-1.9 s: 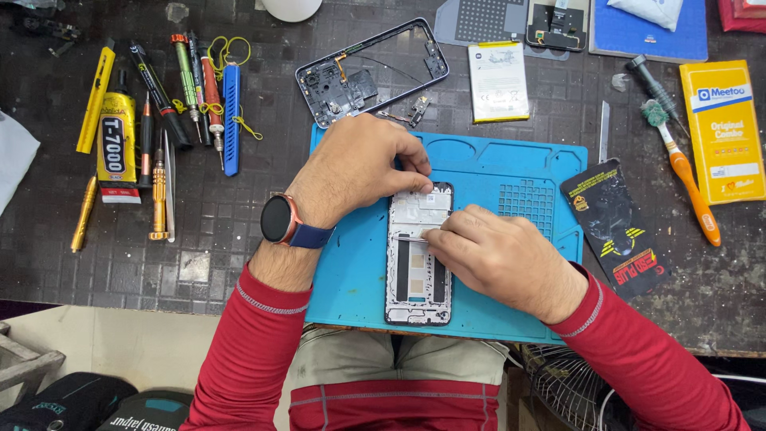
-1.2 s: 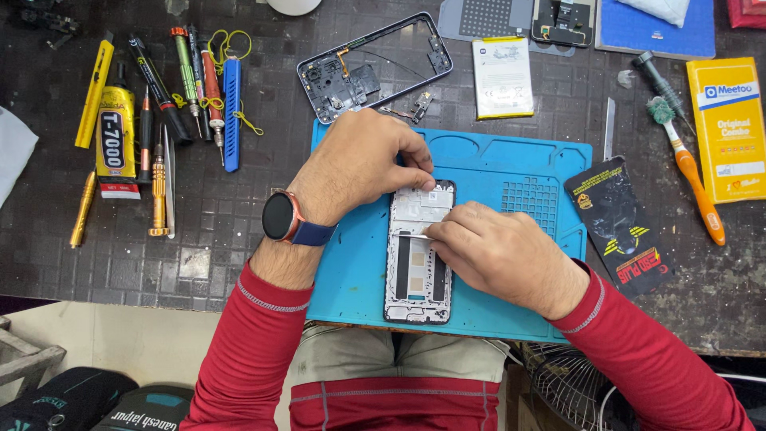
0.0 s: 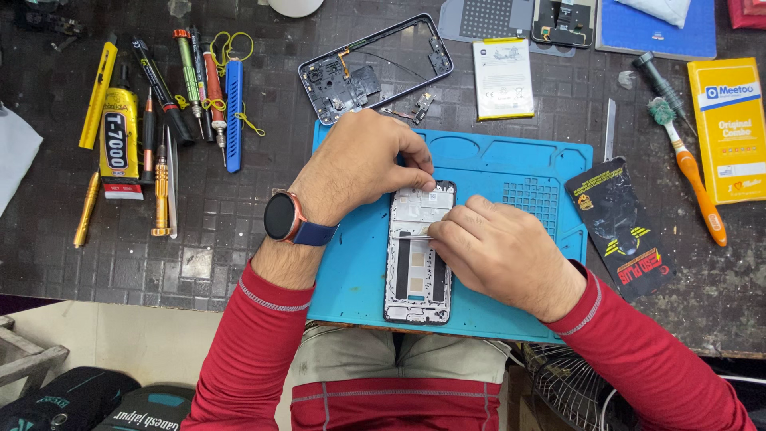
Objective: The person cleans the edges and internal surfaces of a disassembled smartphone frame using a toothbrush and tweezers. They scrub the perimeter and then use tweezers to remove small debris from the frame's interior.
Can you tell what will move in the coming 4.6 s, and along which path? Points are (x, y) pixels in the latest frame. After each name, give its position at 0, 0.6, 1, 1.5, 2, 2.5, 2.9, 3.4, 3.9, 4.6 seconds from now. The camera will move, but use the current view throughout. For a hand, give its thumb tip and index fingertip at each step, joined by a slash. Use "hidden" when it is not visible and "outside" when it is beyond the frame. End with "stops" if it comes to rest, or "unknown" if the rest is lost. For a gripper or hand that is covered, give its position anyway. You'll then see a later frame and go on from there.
metal tweezers: (452, 236) (454, 236) (454, 237) (454, 240) (454, 249) (468, 225) (498, 184) (493, 183) (491, 189) (488, 205)
left hand: (430, 185)/(424, 165) (430, 186)/(425, 166) (430, 187)/(424, 167) (430, 187)/(424, 167) (429, 185)/(424, 167) (431, 179)/(427, 165) (440, 168)/(440, 158) (430, 173)/(424, 165) (411, 152)/(406, 144) (393, 107)/(378, 109)
right hand: (437, 245)/(438, 231) (439, 246)/(439, 229) (438, 249)/(443, 234) (438, 250)/(443, 236) (435, 262)/(442, 240) (452, 234)/(458, 221) (480, 186)/(487, 176) (481, 184)/(494, 177) (482, 188)/(497, 185) (470, 209)/(470, 192)

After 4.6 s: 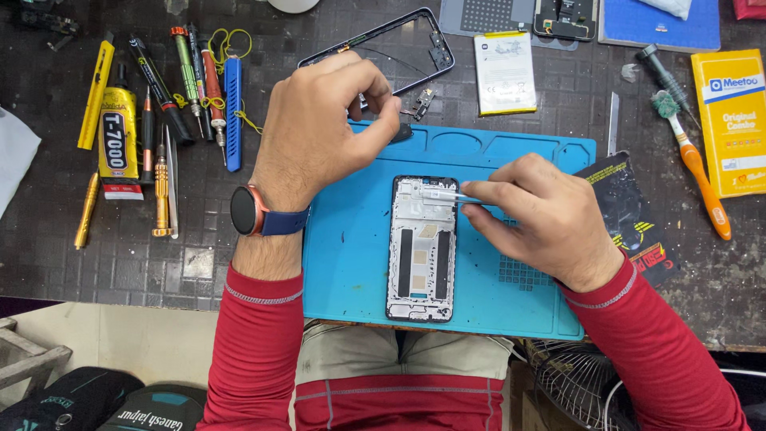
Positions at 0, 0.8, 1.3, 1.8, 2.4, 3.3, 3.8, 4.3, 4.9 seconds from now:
metal tweezers: (488, 201) (455, 238) (455, 239) (454, 238) (451, 241) (533, 167) (506, 180) (453, 211) (447, 203)
left hand: (392, 103)/(377, 105) (412, 133)/(398, 124) (434, 186)/(418, 157) (433, 188)/(415, 173) (434, 190)/(416, 171) (445, 177)/(424, 162) (437, 190)/(421, 175) stops
right hand: (471, 206)/(470, 188) (443, 252)/(432, 235) (443, 252)/(437, 234) (444, 252)/(436, 236) (447, 252)/(434, 238) (522, 173)/(528, 141) (482, 205)/(474, 187) (434, 229)/(442, 217) (428, 220)/(437, 214)

